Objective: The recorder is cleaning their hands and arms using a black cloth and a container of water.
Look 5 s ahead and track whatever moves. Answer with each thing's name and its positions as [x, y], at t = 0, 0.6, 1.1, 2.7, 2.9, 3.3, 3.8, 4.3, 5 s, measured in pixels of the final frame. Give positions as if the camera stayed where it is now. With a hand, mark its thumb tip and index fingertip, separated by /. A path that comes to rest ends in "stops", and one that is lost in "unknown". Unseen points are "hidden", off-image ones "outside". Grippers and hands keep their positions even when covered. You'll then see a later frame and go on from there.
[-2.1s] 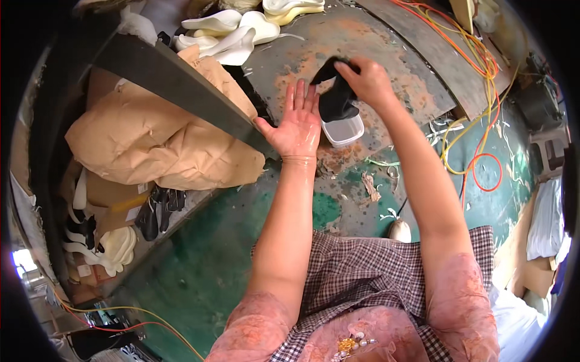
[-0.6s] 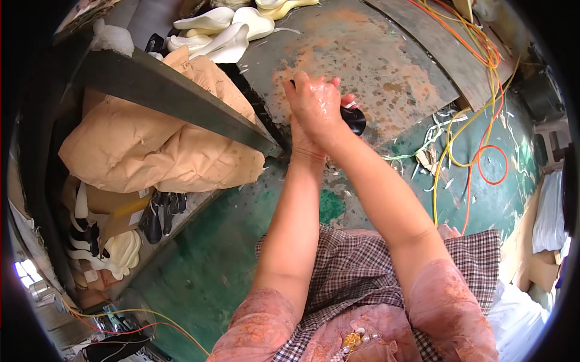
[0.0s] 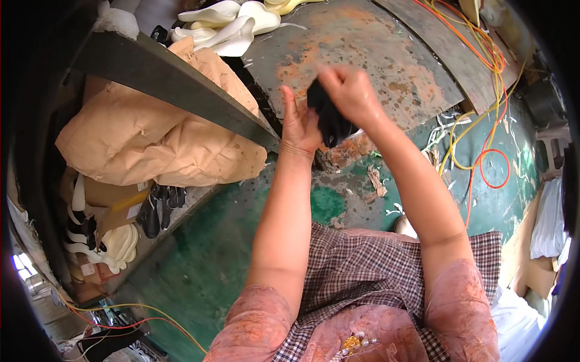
black cloth: [328, 116] [340, 120] [339, 117] [296, 121] [316, 74] [340, 118] [333, 111] [308, 125] [363, 119]
left hand: [281, 86]/[324, 80] [324, 92]/[332, 92] [326, 99]/[325, 101] [296, 95]/[301, 98] [339, 97]/[319, 94] [344, 106]/[303, 66] [329, 107]/[317, 69] [314, 94]/[268, 80] [340, 107]/[303, 66]
right hand: [312, 74]/[318, 81] [310, 64]/[320, 69] [307, 83]/[314, 81] [276, 150]/[295, 144] [309, 79]/[324, 80] [345, 122]/[333, 109] [339, 122]/[346, 116] [313, 146]/[318, 136] [345, 82]/[351, 84]

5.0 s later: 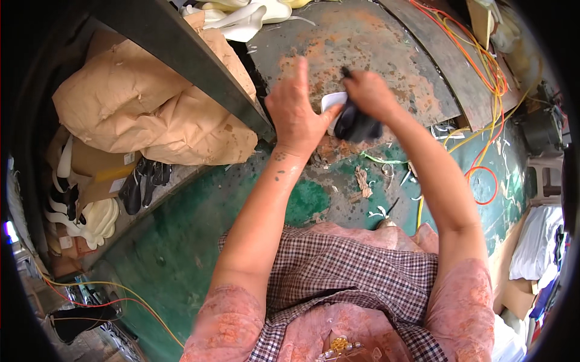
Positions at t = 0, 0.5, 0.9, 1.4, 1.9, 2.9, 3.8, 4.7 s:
black cloth: [356, 120] [342, 110] [350, 128] [322, 97] [333, 107] [346, 88] [323, 75] [275, 94]
left hand: [334, 105]/[303, 59] [333, 111]/[306, 72] [336, 93]/[324, 73] [319, 92]/[292, 56] [315, 93]/[259, 66] [279, 78]/[338, 76] [273, 79]/[320, 75] [256, 78]/[298, 66]
right hand: [343, 82]/[349, 85] [337, 120]/[348, 109] [332, 109]/[349, 108] [326, 104]/[330, 99] [336, 106]/[336, 98] [332, 54]/[344, 58] [311, 54]/[314, 61] [290, 85]/[299, 75]

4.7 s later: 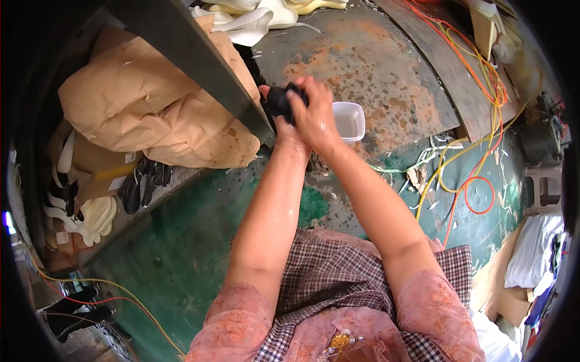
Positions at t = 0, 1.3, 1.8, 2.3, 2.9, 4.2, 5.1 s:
black cloth: [284, 102] [334, 124] [324, 130] [353, 109] [329, 168] [325, 85] [367, 86]
left hand: [267, 86]/[307, 76] [258, 80]/[317, 62] [254, 90]/[301, 68] [248, 87]/[287, 66] [246, 86]/[304, 67] [290, 86]/[338, 82] [296, 86]/[343, 86]
right hand: [299, 95]/[308, 85] [334, 86]/[333, 85] [333, 82]/[321, 102] [356, 83]/[347, 95] [313, 134]/[320, 135] [329, 82]/[334, 88] [369, 86]/[359, 72]

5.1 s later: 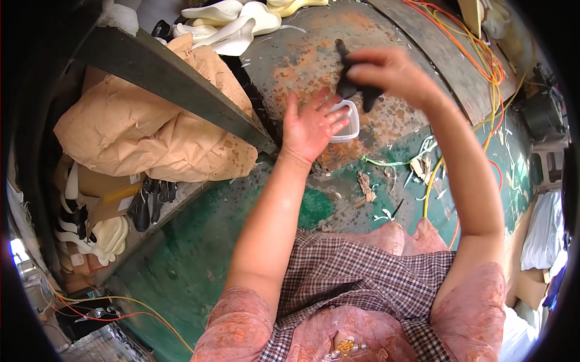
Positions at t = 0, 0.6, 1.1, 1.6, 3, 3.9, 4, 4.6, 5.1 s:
black cloth: [355, 80] [318, 103] [314, 85] [356, 114] [326, 89] [405, 150] [410, 156] [339, 92] [334, 123]
left hand: [284, 89]/[332, 83] [325, 104]/[340, 102] [350, 88]/[333, 80] [381, 116]/[365, 122] [312, 86]/[314, 81] [387, 142]/[381, 143] [393, 148]/[384, 154] [250, 81]/[301, 72] [251, 96]/[304, 76]
right hand: [357, 79]/[346, 66] [330, 37]/[326, 37] [333, 59]/[309, 53] [329, 79]/[327, 70] [331, 87]/[323, 84] [384, 65]/[357, 56] [403, 62]/[373, 44] [334, 84]/[337, 63] [339, 120]/[339, 118]

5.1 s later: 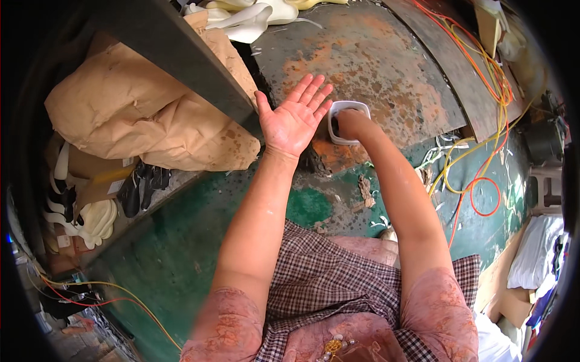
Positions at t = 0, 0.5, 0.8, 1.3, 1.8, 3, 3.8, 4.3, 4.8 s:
black cloth: [335, 124] [348, 63] [279, 101] [336, 66] [336, 124] [376, 105] [351, 141] [345, 138] [340, 141]
left hand: [255, 90]/[313, 73] [314, 85]/[354, 80] [295, 91]/[320, 78] [344, 104]/[346, 104] [324, 102]/[318, 114] [342, 143]/[360, 115] [339, 160]/[334, 156] [340, 159]/[338, 148] [334, 138]/[344, 102]
right hand: [341, 122]/[340, 120] [333, 66]/[342, 72] [273, 108]/[288, 106] [326, 65]/[336, 72] [313, 90]/[315, 100] [369, 118]/[369, 107] [364, 143]/[365, 135] [359, 142]/[360, 141] [342, 155]/[350, 143]

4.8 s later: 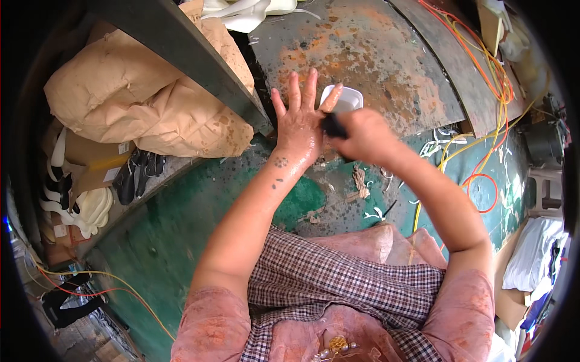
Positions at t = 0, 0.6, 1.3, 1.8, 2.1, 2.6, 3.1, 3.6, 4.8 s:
black cloth: [333, 127] [369, 96] [378, 114] [384, 112] [376, 114] [376, 136] [352, 116] [385, 112] [352, 91]
left hand: [328, 124]/[339, 87] [343, 130]/[354, 100] [338, 135]/[367, 115] [343, 133]/[373, 119] [343, 141]/[360, 126] [338, 146]/[360, 143] [339, 136]/[349, 114] [336, 130]/[369, 110] [341, 125]/[352, 111]
right hand: [335, 141]/[344, 130] [354, 92]/[355, 94] [364, 104]/[366, 108] [376, 117]/[371, 106] [365, 118]/[368, 109] [371, 153]/[376, 139] [350, 137]/[361, 130] [375, 114]/[375, 106] [343, 90]/[343, 83]

